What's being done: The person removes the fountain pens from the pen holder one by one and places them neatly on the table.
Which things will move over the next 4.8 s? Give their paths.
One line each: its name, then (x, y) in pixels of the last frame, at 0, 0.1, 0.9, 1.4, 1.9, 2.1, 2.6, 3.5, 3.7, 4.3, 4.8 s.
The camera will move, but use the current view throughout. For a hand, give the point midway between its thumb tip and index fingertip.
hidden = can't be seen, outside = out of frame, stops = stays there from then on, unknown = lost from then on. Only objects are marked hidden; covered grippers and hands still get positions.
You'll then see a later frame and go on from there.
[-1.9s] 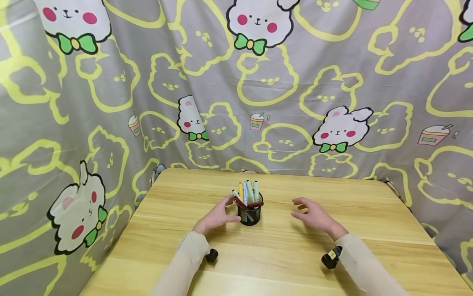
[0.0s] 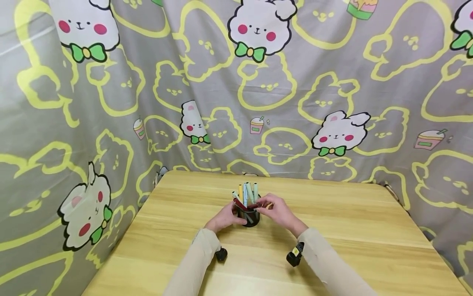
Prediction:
dark red fountain pen: (252, 207) (252, 207) (255, 200) (273, 187) (283, 184) (287, 185) (292, 199) (296, 215) (296, 216) (294, 218) (292, 219)
right hand: (257, 207) (256, 207) (267, 190) (286, 178) (299, 172) (302, 171) (301, 181) (299, 197) (299, 198) (297, 201) (295, 202)

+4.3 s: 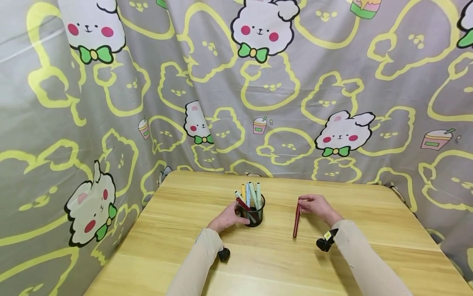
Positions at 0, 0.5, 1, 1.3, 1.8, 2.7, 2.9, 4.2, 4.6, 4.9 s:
right hand: (301, 201) (298, 202) (294, 202) (292, 204) (292, 204) (290, 206) (289, 206) (289, 205) (290, 198) (277, 193)

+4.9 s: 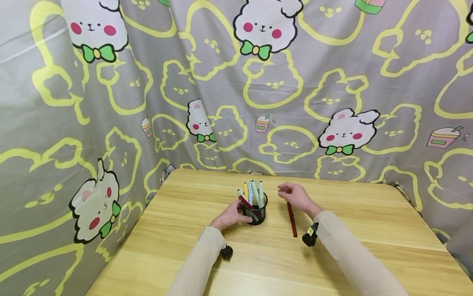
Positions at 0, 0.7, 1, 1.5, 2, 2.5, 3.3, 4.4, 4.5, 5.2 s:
pale green fountain pen: (261, 197) (261, 197) (261, 197) (261, 197) (262, 198) (262, 195) (267, 186) (300, 178) (304, 179) (314, 196)
right hand: (279, 191) (264, 184) (260, 184) (259, 187) (260, 187) (263, 182) (274, 170) (313, 161) (315, 162) (316, 176)

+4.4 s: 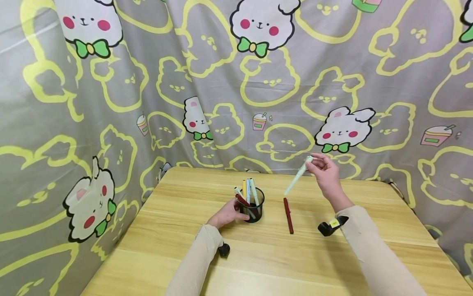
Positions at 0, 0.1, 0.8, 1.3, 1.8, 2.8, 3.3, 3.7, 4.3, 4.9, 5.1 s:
pale green fountain pen: (297, 176) (300, 177) (311, 194) (310, 203) (308, 209) (306, 213) (304, 217) stops
right hand: (309, 159) (312, 160) (312, 174) (311, 183) (310, 190) (307, 197) (303, 202) (300, 202) (297, 201) stops

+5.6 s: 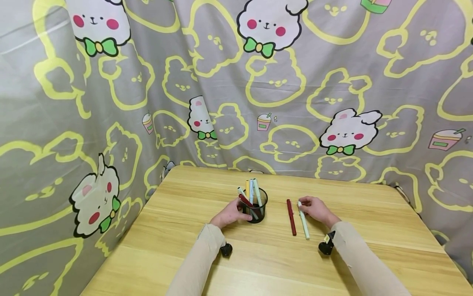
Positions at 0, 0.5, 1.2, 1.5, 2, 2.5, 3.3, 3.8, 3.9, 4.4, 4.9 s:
right hand: (300, 206) (300, 205) (292, 193) (281, 188) (267, 183) (261, 184) (255, 183) (256, 183) stops

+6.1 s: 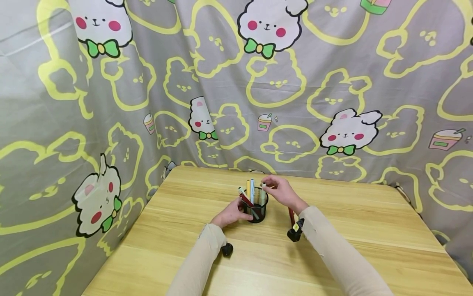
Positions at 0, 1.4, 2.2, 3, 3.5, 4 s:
pale green fountain pen: (262, 198) (261, 201) (264, 198) (276, 187) (291, 182) (306, 189)
right hand: (262, 186) (266, 189) (273, 183) (288, 172) (304, 167) (319, 172)

